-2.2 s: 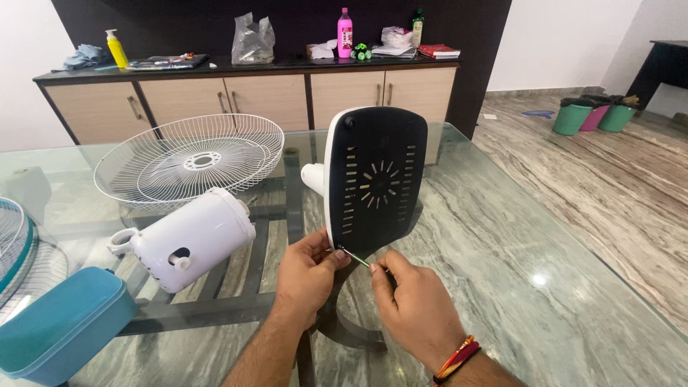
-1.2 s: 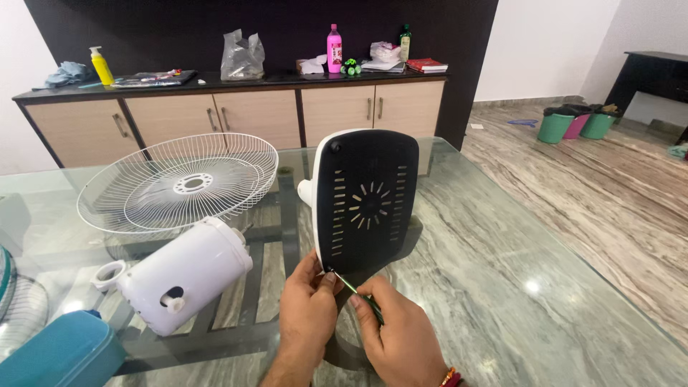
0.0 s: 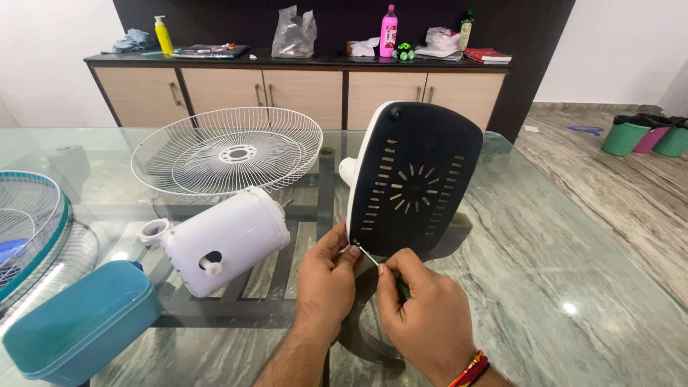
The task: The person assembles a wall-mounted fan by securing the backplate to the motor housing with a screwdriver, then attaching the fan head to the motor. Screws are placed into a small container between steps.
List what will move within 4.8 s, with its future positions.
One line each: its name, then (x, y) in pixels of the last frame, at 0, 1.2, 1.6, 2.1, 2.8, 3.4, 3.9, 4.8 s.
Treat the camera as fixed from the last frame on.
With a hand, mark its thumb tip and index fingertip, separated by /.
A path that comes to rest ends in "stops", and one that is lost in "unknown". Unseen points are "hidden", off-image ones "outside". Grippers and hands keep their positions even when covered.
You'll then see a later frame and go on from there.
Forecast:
right hand: (382, 271)/(388, 274) (390, 272)/(398, 262) (386, 274)/(396, 280) (383, 280)/(392, 278) (385, 272)/(389, 280) (383, 281)/(393, 280) (382, 267)/(388, 294) (382, 282)/(391, 281)

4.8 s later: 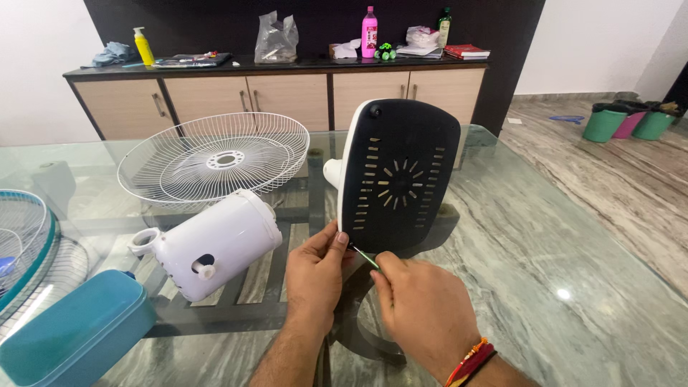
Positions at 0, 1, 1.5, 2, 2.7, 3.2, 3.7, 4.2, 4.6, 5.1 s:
left hand: (346, 234)/(347, 221) (342, 233)/(344, 222) (342, 233)/(348, 224) (342, 232)/(347, 224) (346, 234)/(347, 221) (349, 236)/(350, 223) (350, 247)/(345, 225) stops
right hand: (374, 273)/(383, 271) (373, 275)/(378, 273) (369, 255)/(354, 271) (378, 268)/(384, 270) (375, 268)/(384, 265) (374, 269)/(386, 274) (380, 266)/(379, 267) (388, 261)/(372, 272) (380, 271)/(372, 265) (379, 263)/(377, 261)

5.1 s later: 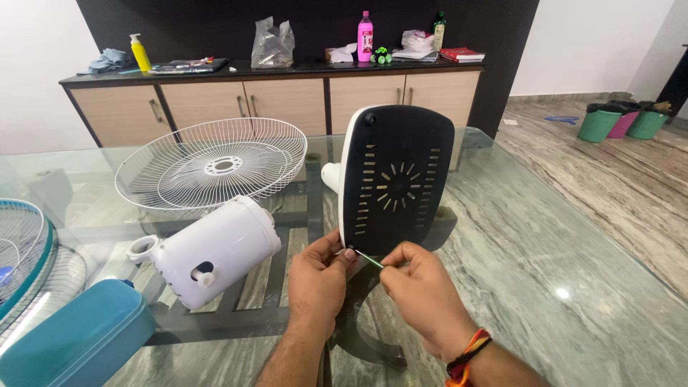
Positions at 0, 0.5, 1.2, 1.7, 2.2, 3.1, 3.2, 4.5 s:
green screwdriver: (381, 267) (377, 273) (379, 268) (361, 262) (369, 260) (371, 263) (376, 263) (369, 270)
right hand: (379, 269)/(376, 267) (381, 271)/(358, 272) (379, 275)/(373, 265) (363, 277)/(368, 265) (373, 274)/(372, 253) (373, 265)/(370, 255) (381, 273)/(376, 255) (372, 278)/(365, 267)

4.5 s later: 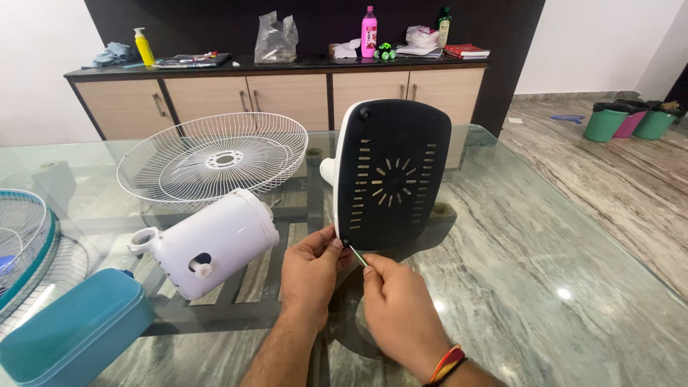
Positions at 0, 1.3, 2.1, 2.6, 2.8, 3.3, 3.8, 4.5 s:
white fan base with black backplate: (391, 177) (389, 177) (390, 178) (388, 178) (386, 178) (380, 178) (367, 195) (369, 196)
green screwdriver: (364, 263) (365, 261) (368, 271) (362, 262) (362, 260) (410, 246) (387, 262) (365, 303)
teal plastic container: (75, 327) (75, 327) (75, 327) (75, 327) (75, 327) (75, 327) (75, 327) (106, 332)
left hand: (339, 240)/(343, 227) (340, 239)/(342, 226) (339, 246)/(341, 229) (337, 241)/(341, 225) (335, 240)/(341, 226) (341, 246)/(336, 225) (311, 256)/(310, 235) (35, 315)/(20, 295)
right hand: (367, 271)/(361, 260) (361, 263)/(358, 266) (365, 281)/(368, 278) (364, 265)/(363, 269) (372, 261)/(367, 262) (401, 253)/(403, 244) (382, 270)/(377, 257) (374, 312)/(363, 287)

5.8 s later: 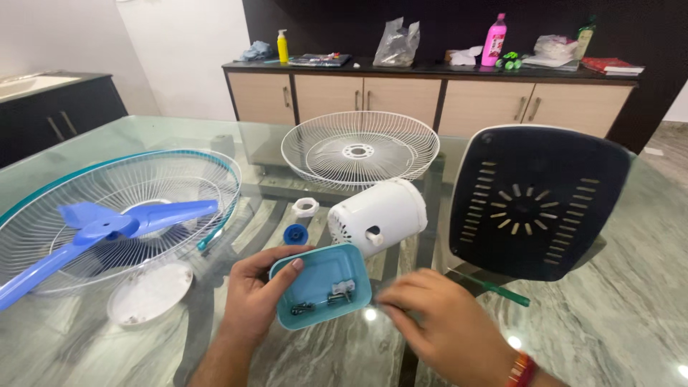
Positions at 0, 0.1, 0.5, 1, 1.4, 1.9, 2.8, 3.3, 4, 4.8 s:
white fan base with black backplate: (531, 204) (531, 204) (531, 204) (531, 204) (531, 204) (531, 204) (531, 204) (512, 198) (533, 201) (529, 195)
teal plastic container: (320, 286) (318, 288) (311, 287) (311, 283) (313, 282) (315, 267) (322, 266) stops
left hand: (298, 267)/(306, 252) (299, 266)/(307, 251) (301, 265)/(310, 253) (295, 261)/(304, 254) (295, 260)/(302, 251) (282, 251)/(286, 246) (458, 249)/(441, 227) (482, 246)/(449, 229) (480, 240)/(464, 228) (479, 236)/(469, 227)
right hand: (393, 319)/(389, 310) (354, 305)/(346, 298) (337, 299)/(337, 300) (320, 276)/(322, 282) (330, 287)/(332, 283) (401, 262)/(401, 256) (564, 278)/(559, 274) (558, 283)/(556, 282) (554, 284)/(564, 282) (560, 272)/(561, 248)

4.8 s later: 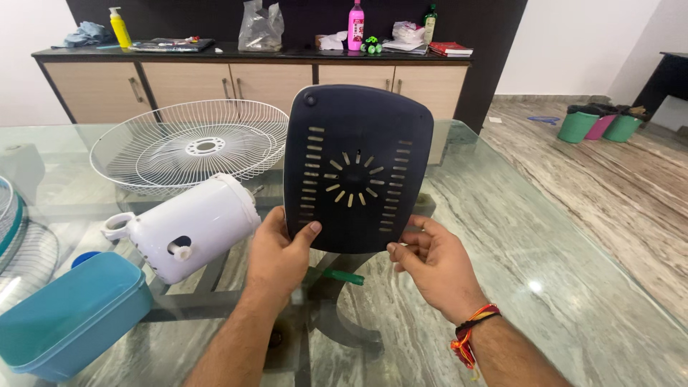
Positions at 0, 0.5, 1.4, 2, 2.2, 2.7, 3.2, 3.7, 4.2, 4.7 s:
white fan base with black backplate: (356, 170) (391, 153) (374, 169) (373, 187) (374, 182) stops
green screwdriver: (333, 273) (333, 273) (336, 272) (371, 268) (372, 275) (361, 268) (363, 268) (362, 265) (355, 251) (364, 255)
small metal screw: (390, 246) (372, 244) (339, 241) (324, 247) (326, 239) (327, 240) (332, 241) stops
left hand: (317, 222)/(311, 213) (353, 228)/(339, 201) (330, 215)/(327, 206) (323, 222)/(311, 208) (326, 225)/(326, 210) (323, 226)/(323, 207) (328, 229)/(327, 207) (326, 230)/(327, 206) (333, 243)/(329, 206) (332, 241)/(328, 205)
right hand: (394, 245)/(397, 219) (383, 237)/(378, 234) (351, 286)/(346, 268) (372, 278)/(377, 275) (377, 286)/(362, 264) (355, 275)/(353, 262) (357, 274)/(353, 259) (356, 270)/(351, 257) (359, 254)/(361, 264) (361, 259)/(367, 264)

